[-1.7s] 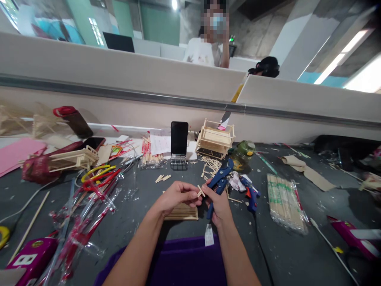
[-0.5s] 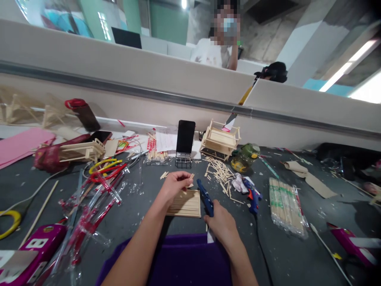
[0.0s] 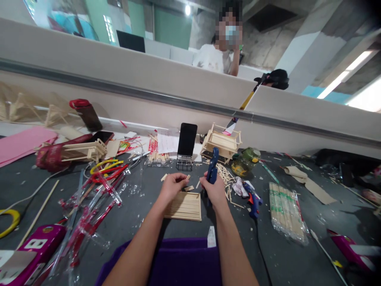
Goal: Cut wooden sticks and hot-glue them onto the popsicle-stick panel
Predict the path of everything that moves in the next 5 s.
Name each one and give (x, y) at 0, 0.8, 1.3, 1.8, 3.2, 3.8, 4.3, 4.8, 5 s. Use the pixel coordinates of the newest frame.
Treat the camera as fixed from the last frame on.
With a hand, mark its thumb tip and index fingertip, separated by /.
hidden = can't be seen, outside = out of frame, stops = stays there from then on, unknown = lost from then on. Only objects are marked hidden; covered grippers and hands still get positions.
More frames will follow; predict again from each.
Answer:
blue cutting pliers: (213, 169) (217, 172) (209, 174) (208, 173) (209, 172) (193, 177) stops
bunch of short wooden sticks: (186, 177) (182, 181) (180, 175) (182, 179) (182, 179) (178, 174) stops
left hand: (192, 181)/(190, 180) (178, 182)/(181, 186) (183, 174)/(186, 172) (180, 179)/(181, 181) (180, 178)/(182, 182) (185, 173)/(191, 172) (185, 174)/(191, 174) stops
right hand: (202, 179)/(206, 176) (208, 176)/(210, 174) (206, 182)/(207, 173) (208, 183)/(208, 174) (207, 182)/(209, 173) (201, 189)/(199, 176) (200, 189)/(199, 176) (200, 191)/(199, 183) (199, 191)/(199, 184)

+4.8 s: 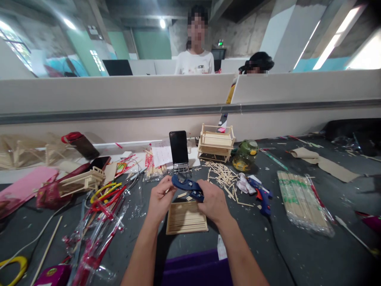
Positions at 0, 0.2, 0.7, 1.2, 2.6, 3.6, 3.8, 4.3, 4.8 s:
blue cutting pliers: (190, 188) (191, 188) (192, 189) (220, 174) (219, 176) (219, 178) (218, 178) (217, 178) (214, 178)
bunch of short wooden sticks: (168, 190) (169, 190) (170, 190) (182, 182) (171, 188) (161, 186) (160, 184) (166, 190) (168, 191)
left hand: (178, 187)/(184, 186) (178, 187)/(184, 187) (180, 186)/(184, 189) (181, 185)/(187, 179) (167, 190)/(169, 190) (158, 188)/(161, 185) (159, 188)/(162, 185) (162, 190)/(164, 189) (166, 191)/(167, 193)
right hand: (200, 199)/(197, 191) (198, 199)/(198, 192) (198, 200)/(197, 195) (210, 180)/(211, 174) (210, 180)/(211, 176) (208, 181)/(211, 177) (207, 181)/(210, 178) (206, 182)/(209, 178) (203, 183)/(206, 178)

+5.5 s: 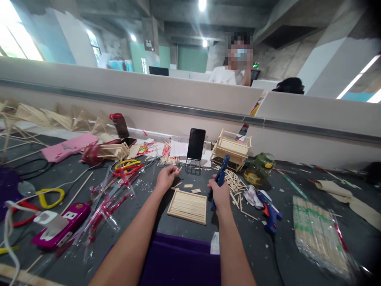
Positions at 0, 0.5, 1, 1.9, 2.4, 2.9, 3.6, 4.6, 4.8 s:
blue cutting pliers: (220, 176) (211, 172) (212, 172) (212, 175) (213, 176) (218, 174) (223, 173) stops
bunch of short wooden sticks: (179, 169) (179, 170) (196, 182) (196, 184) (197, 182) (199, 181) (204, 179) stops
left hand: (180, 171)/(180, 172) (184, 169)/(183, 170) (199, 188)/(201, 182) (198, 185)/(198, 186) (197, 181)/(195, 183) (198, 185)/(199, 183) (202, 179)/(202, 180) stops
right hand: (210, 179)/(212, 176) (202, 180)/(204, 178) (200, 180)/(204, 176) (200, 181)/(204, 178) (200, 181)/(204, 179) (204, 178)/(207, 177) (208, 177)/(212, 175) stops

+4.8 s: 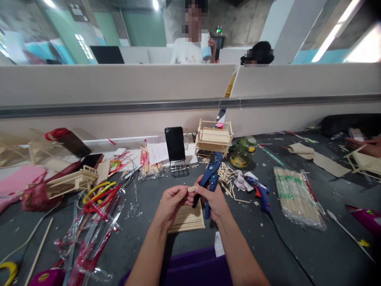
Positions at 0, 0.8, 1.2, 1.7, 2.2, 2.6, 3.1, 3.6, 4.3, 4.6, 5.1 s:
blue cutting pliers: (211, 176) (208, 175) (207, 175) (207, 178) (212, 180) (215, 179) (211, 180) (202, 192) (197, 196) stops
left hand: (188, 190)/(192, 191) (191, 190)/(192, 188) (186, 188)/(186, 188) (189, 189)/(190, 189) (195, 193)/(195, 194) (193, 190)/(199, 193) (197, 196)/(198, 197) (187, 192)/(187, 193) (189, 194)/(189, 193) stops
right hand: (195, 187)/(199, 181) (195, 186)/(198, 182) (199, 187)/(201, 178) (195, 190)/(198, 184) (197, 191)/(201, 185) (201, 188)/(204, 184) (196, 191)/(201, 187) (206, 203)/(206, 189) (203, 208)/(203, 193) stops

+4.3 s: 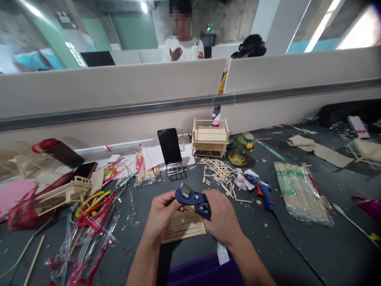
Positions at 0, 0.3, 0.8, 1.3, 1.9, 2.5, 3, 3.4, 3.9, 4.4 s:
blue cutting pliers: (195, 201) (195, 201) (195, 201) (195, 201) (195, 201) (200, 198) (207, 187) (208, 185) (212, 184) (220, 170)
bunch of short wooden sticks: (185, 195) (185, 196) (185, 196) (185, 196) (185, 197) (191, 198) (198, 180) (201, 181) (198, 178) (178, 181)
left hand: (186, 200)/(186, 199) (185, 200)/(187, 199) (185, 200)/(187, 200) (185, 200)/(187, 199) (186, 201)/(187, 199) (194, 194)/(192, 199) (203, 179)/(200, 181) (207, 179)/(202, 181) (202, 180)/(198, 183) (181, 184)/(181, 184)
right hand: (203, 213)/(201, 197) (203, 212)/(202, 198) (203, 213)/(201, 198) (204, 213)/(201, 199) (203, 212)/(200, 199) (204, 209)/(207, 206) (206, 196)/(209, 197) (208, 195)/(209, 197) (210, 192)/(211, 196) (210, 179)/(209, 175)

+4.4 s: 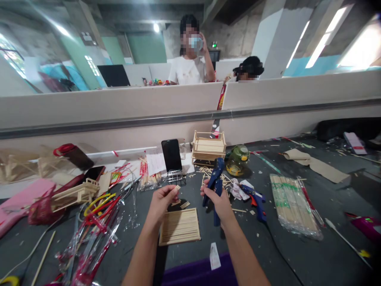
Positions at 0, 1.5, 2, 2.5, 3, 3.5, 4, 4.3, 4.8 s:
blue cutting pliers: (215, 180) (212, 185) (213, 186) (212, 187) (212, 186) (213, 187) (212, 186) (211, 186) (194, 193)
bunch of short wooden sticks: (177, 188) (175, 196) stops
left hand: (180, 191)/(180, 191) (174, 196)/(176, 199) (173, 198)/(175, 197) (167, 197)/(169, 196) (170, 197)/(172, 197) (165, 206)/(165, 207) (161, 210)/(163, 209) (159, 205)/(161, 209) (158, 209)/(159, 208)
right hand: (205, 188)/(206, 184) (202, 190)/(203, 185) (203, 191)/(204, 184) (203, 191)/(204, 185) (202, 191)/(204, 185) (203, 191)/(204, 183) (202, 192)/(203, 186) (201, 192)/(203, 186) (183, 202)/(183, 194)

